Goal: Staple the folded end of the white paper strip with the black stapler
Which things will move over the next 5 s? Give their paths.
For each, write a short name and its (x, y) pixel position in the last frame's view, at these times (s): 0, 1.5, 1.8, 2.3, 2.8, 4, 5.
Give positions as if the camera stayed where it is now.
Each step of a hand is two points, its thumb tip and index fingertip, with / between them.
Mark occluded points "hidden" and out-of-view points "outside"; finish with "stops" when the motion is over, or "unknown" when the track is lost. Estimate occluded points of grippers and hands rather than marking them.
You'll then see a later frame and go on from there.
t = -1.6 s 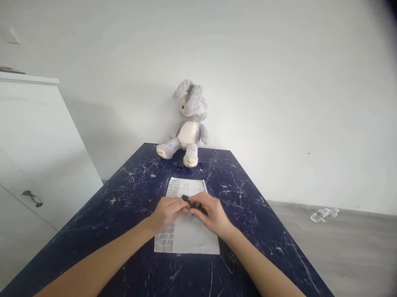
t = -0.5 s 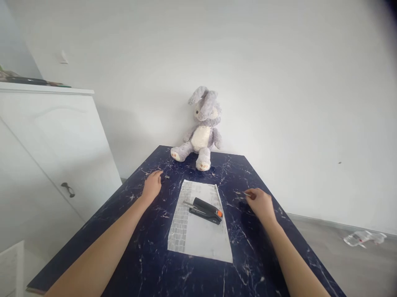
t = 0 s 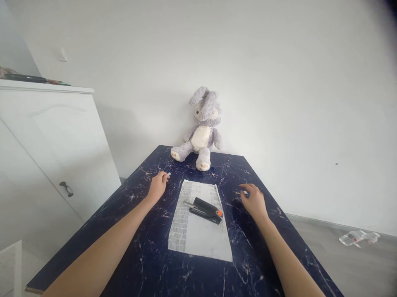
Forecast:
black stapler with orange button: (206, 210) (206, 210) (206, 210) (206, 210) (206, 210) (227, 201) (212, 204)
white printed paper sheet: (200, 222) (200, 222) (200, 222) (200, 222) (200, 222) (194, 215) (191, 217)
small strip of metal staples: (168, 175) (180, 178) (190, 199) hidden hidden hidden hidden
left hand: (168, 175)/(169, 178) (181, 181)/(183, 172) (193, 203)/(194, 200) (192, 207)/(193, 205) (186, 206)/(190, 205) (200, 215)/(205, 201) (202, 221)/(205, 203)
right hand: (243, 191)/(239, 186) (228, 197)/(223, 195) (224, 200)/(218, 197) (223, 202)/(217, 199) (221, 199)/(217, 197) (223, 204)/(222, 202) (206, 206)/(207, 207)

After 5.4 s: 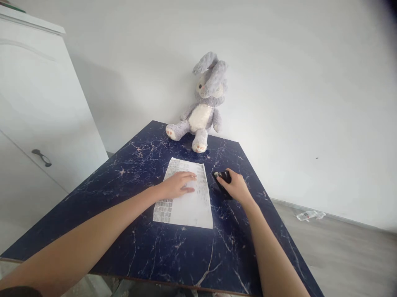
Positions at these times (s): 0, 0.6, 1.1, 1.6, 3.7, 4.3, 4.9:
black stapler with orange button: (222, 181) (220, 205) (241, 218) (241, 218) (241, 218) (202, 186) (198, 183)
white printed paper sheet: (184, 195) (213, 205) (231, 216) (172, 202) (192, 203) stops
left hand: (195, 189)/(198, 180) (181, 164)/(182, 168) (177, 156)/(173, 168) (119, 135)/(120, 151) (183, 175)/(185, 171) (181, 174)/(182, 169) (171, 173)/(180, 168)
right hand: (217, 177)/(223, 180) (215, 200)/(219, 200) (228, 180)/(231, 174) (174, 165)/(180, 157) (238, 196)/(235, 212) (206, 191)/(206, 187) (200, 187)/(199, 180)

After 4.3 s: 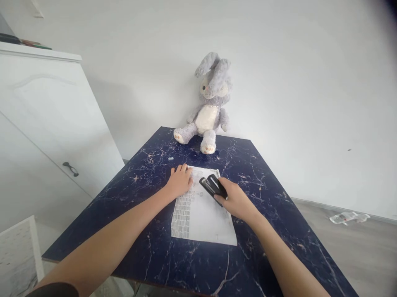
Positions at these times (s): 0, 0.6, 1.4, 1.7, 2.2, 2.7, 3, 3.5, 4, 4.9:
black stapler with orange button: (213, 188) (210, 185) (210, 185) (208, 185) (203, 179) (209, 181) (208, 186) (206, 187) (206, 187) (204, 183)
small strip of metal staples: (171, 158) (171, 158) (171, 158) (171, 158) (171, 158) (171, 158) (171, 158) (171, 158) (177, 162) (189, 169)
small strip of metal staples: hidden hidden hidden hidden hidden hidden hidden (222, 175) (244, 175) (244, 176)
left hand: (191, 177)/(192, 172) (181, 177)/(190, 172) (192, 169)/(196, 170) (192, 168)/(196, 168) (197, 169)/(200, 172) (187, 163)/(189, 159) (202, 184)/(206, 179) (196, 175)/(196, 173) (174, 165)/(176, 165) (192, 169)/(192, 168)
right hand: (218, 194)/(217, 190) (211, 190)/(209, 183) (220, 192)/(212, 184) (209, 195)/(209, 188) (216, 186)/(204, 175) (210, 185)/(212, 185) (206, 186)/(208, 179) (224, 178)/(221, 178) (245, 176)/(241, 172) (208, 191)/(205, 181)

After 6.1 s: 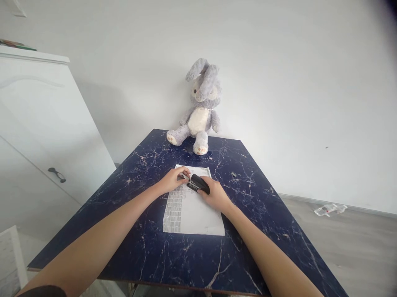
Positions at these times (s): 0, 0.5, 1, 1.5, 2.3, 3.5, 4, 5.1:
black stapler with orange button: (198, 184) (197, 184) (198, 184) (208, 184) (228, 177) (221, 184) (221, 186) (221, 189)
white printed paper sheet: (194, 203) (194, 203) (194, 203) (194, 203) (193, 201) (188, 201) stops
left hand: (189, 180)/(190, 175) (189, 181)/(189, 177) (188, 181)/(189, 178) (188, 183)/(192, 182) (194, 195)/(199, 185) (187, 194)/(205, 193) stops
right hand: (201, 191)/(198, 182) (202, 191)/(198, 181) (201, 191)/(197, 181) (209, 188)/(206, 181) (225, 179)/(226, 173) (221, 187)/(217, 180) (221, 189)/(217, 183) (221, 192)/(216, 186)

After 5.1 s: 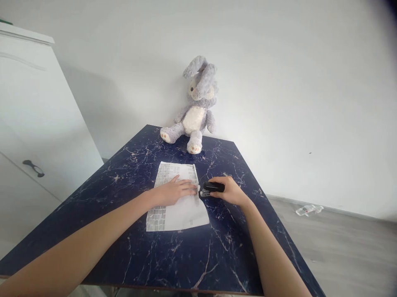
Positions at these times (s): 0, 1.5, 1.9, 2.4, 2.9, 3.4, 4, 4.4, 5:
black stapler with orange button: (212, 189) (207, 193) (208, 193) (202, 194) (199, 193) (196, 194) (221, 180) (180, 185) (240, 220)
white printed paper sheet: (177, 198) (173, 191) (172, 191) (173, 193) (172, 193) (172, 193) (171, 194) (172, 198) (229, 222)
left hand: (176, 192)/(197, 195) (190, 202)/(196, 195) (188, 210)/(198, 205) (186, 214)/(197, 208) (187, 215)/(197, 209) (187, 215)/(198, 210) (188, 200)/(193, 197) (165, 160)/(154, 171) (168, 162)/(156, 172)
right hand: (212, 193)/(208, 186) (208, 198)/(203, 192) (203, 194)/(202, 192) (204, 182)/(204, 192) (203, 182)/(203, 191) (198, 186)/(200, 193) (218, 179)/(219, 180) (182, 190)/(179, 186) (241, 187)/(238, 180)

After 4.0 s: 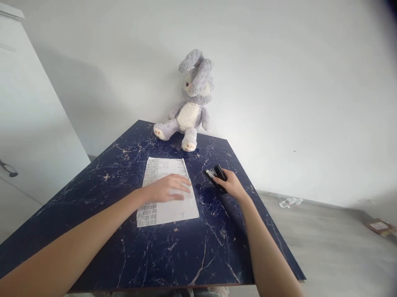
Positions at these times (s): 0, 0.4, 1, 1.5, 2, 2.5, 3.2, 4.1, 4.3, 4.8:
black stapler with orange button: (216, 178) (176, 184) (234, 216) (234, 216) (234, 216) (234, 216) (190, 201) (192, 192) stops
white printed paper sheet: (167, 193) (167, 197) (224, 220) (185, 213) (137, 205) (163, 202) (185, 205) stops
left hand: (184, 199)/(189, 196) (161, 158)/(149, 170) (163, 161)/(151, 171) (121, 145)/(115, 157) (105, 144)/(102, 156) (140, 154)/(130, 163) (174, 189)/(160, 188) (151, 157)/(154, 152) (151, 162)/(154, 156) (151, 162)/(155, 159)
right hand: (214, 178)/(215, 178) (178, 189)/(175, 185) (235, 185)/(233, 178) (177, 174)/(180, 164) (139, 161)/(133, 156) (174, 173)/(165, 174) (189, 203)/(194, 197) (200, 199)/(192, 188) (190, 200)/(189, 194) (191, 198)/(192, 195)

